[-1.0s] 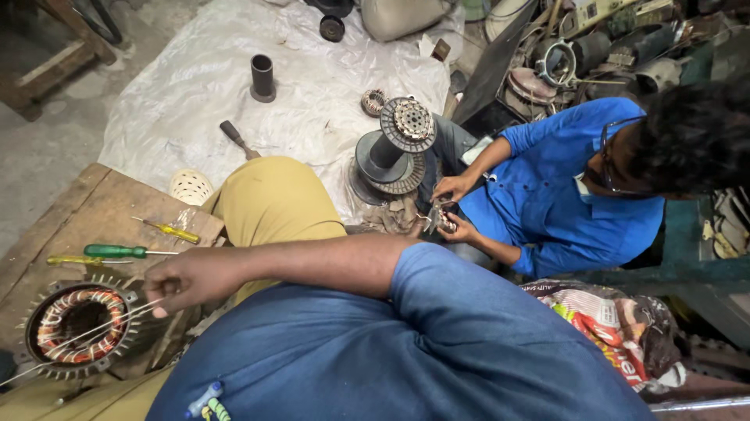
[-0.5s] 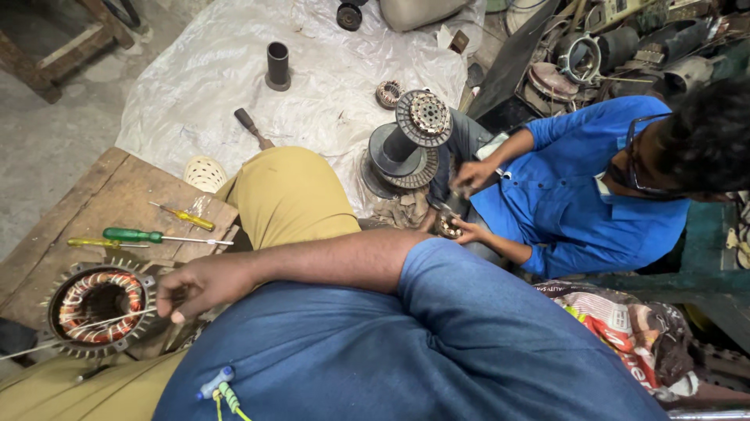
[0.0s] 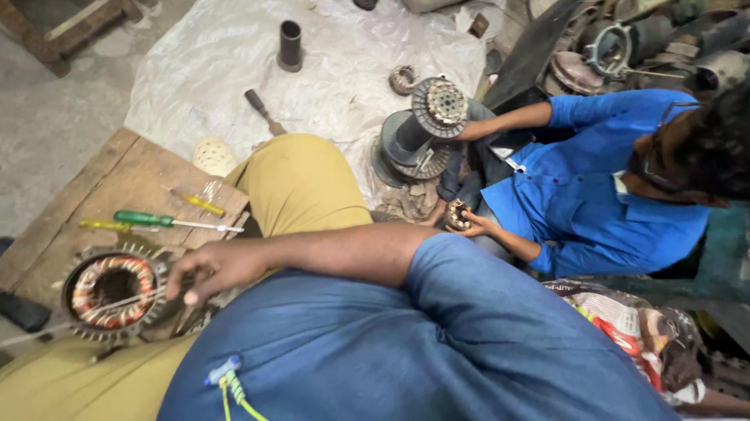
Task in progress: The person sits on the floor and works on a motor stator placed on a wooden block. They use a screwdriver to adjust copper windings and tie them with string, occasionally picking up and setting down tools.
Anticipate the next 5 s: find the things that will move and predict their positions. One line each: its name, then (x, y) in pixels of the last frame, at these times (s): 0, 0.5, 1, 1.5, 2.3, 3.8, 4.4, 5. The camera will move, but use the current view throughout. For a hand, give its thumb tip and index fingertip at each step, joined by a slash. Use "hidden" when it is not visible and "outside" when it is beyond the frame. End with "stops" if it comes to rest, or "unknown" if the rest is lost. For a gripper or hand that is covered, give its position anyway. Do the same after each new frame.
white string: (100, 311) (119, 299) (109, 290) (86, 304) (89, 308) outside outside outside
left hand: (38, 288)/(28, 267) (26, 333)/(7, 291) (78, 325)/(70, 303) (80, 326)/(73, 320) (94, 321)/(79, 338) outside outside outside
right hand: (191, 302)/(171, 294) (197, 284)/(177, 279) (161, 247)/(133, 228) (130, 309)/(122, 308) (144, 301)/(147, 298) (108, 317)/(89, 317) (114, 299)/(80, 299) (117, 307)/(77, 306)

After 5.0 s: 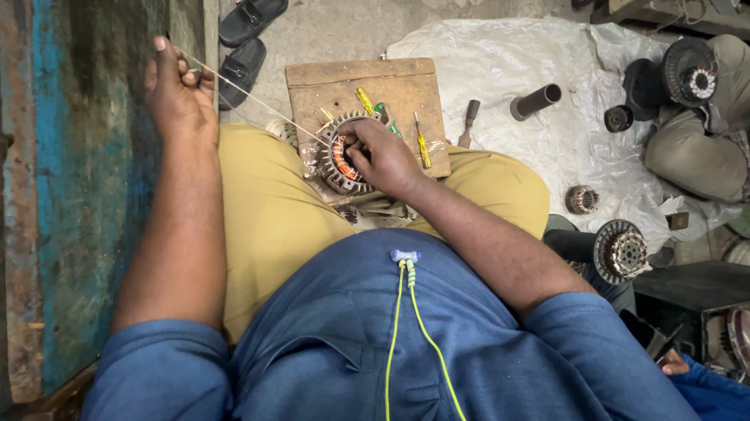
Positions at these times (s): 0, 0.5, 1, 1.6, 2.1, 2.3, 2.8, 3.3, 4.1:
white string: (260, 102) (247, 96) (258, 98) (342, 144) (350, 127) (349, 129) (352, 135) (355, 133) (406, 148)
left hand: (157, 40)/(173, 61) (152, 39)/(168, 58) (166, 43)/(179, 57) (252, 67)/(242, 60) (337, 150)/(334, 134) (341, 152)/(340, 141) stops
right hand: (353, 153)/(342, 129) (314, 152)/(304, 129) (310, 130)/(325, 149) (345, 139)/(355, 158) (364, 125)/(366, 144) (363, 122)/(360, 141) (366, 129)/(356, 143) (357, 137)/(358, 154) (357, 135)/(356, 153)

